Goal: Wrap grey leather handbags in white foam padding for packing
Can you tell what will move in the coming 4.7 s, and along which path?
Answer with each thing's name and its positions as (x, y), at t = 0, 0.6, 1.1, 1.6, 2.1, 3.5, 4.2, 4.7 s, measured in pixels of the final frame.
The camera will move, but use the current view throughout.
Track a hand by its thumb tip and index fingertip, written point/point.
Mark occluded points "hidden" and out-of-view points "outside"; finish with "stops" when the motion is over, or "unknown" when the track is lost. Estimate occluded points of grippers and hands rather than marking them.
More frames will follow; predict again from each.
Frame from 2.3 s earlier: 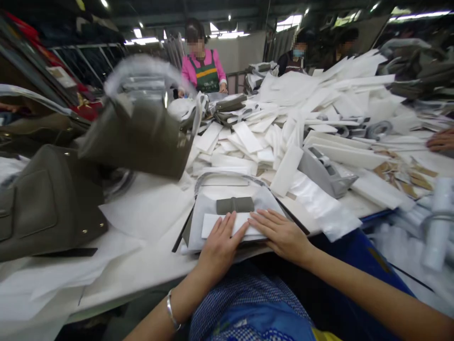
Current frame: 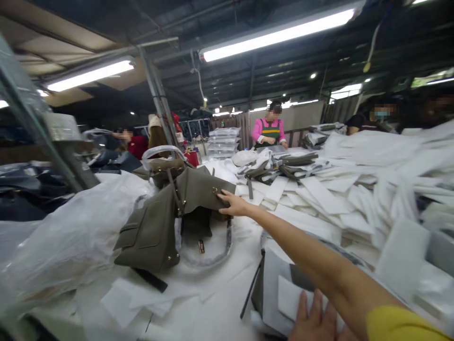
grey handbag with white foam padding: (302, 298) (321, 303) (327, 308) (338, 316) (330, 308) (329, 311) (328, 310) (327, 305)
grey handbag with plastic-wrapped handle: (202, 196) (206, 261) stops
white foam strip: (402, 258) (402, 258) (426, 243) (290, 234) (267, 232) (267, 232) (267, 232) hidden
left hand: (334, 337)/(350, 315) (314, 334)/(355, 319) outside/(353, 319) outside/(356, 322) outside/(353, 320) (320, 338)/(358, 324) outside/(369, 334) outside/(363, 321)
right hand: (219, 211)/(216, 194) (407, 270)/(402, 258) (421, 251)/(417, 260) (296, 240)/(291, 236) (252, 199)/(247, 193) outside outside/(410, 330) outside/(425, 331)

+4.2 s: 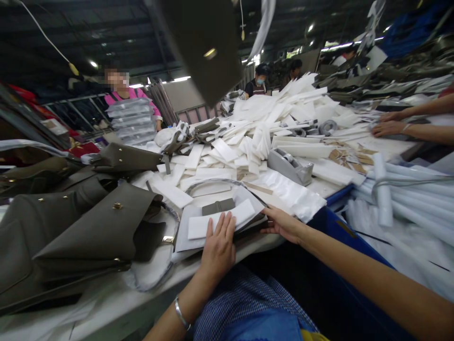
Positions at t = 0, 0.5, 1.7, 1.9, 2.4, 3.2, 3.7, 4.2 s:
grey handbag with white foam padding: (219, 220) (217, 217) (213, 211) (211, 210) (211, 210) (219, 215) stops
clear plastic strip: hidden hidden (275, 237) (274, 243) (266, 237) (245, 249) stops
left hand: (232, 241)/(236, 218) (227, 230)/(231, 214) (221, 219)/(219, 198) (222, 217)/(218, 197) (223, 218)/(218, 199) (229, 224)/(238, 210) (232, 231)/(238, 218) (232, 230)/(237, 218)
right hand: (257, 209)/(254, 206) (268, 195)/(259, 202) (273, 230)/(273, 235) (267, 210)/(267, 202) (250, 212)/(250, 212) (260, 190)/(255, 183) (236, 194)/(235, 196) unknown

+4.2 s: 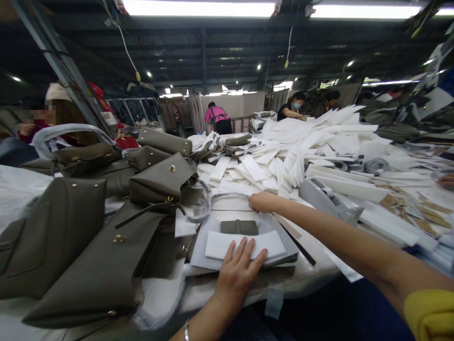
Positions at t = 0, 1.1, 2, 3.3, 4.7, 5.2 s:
clear plastic strip: (274, 300) (274, 300) (281, 261) (287, 275) (289, 299) (295, 299)
left hand: (258, 265)/(265, 251) (258, 265)/(266, 250) (260, 260)/(269, 241) (267, 266)/(276, 250) (272, 261)/(277, 247) (270, 261)/(278, 247)

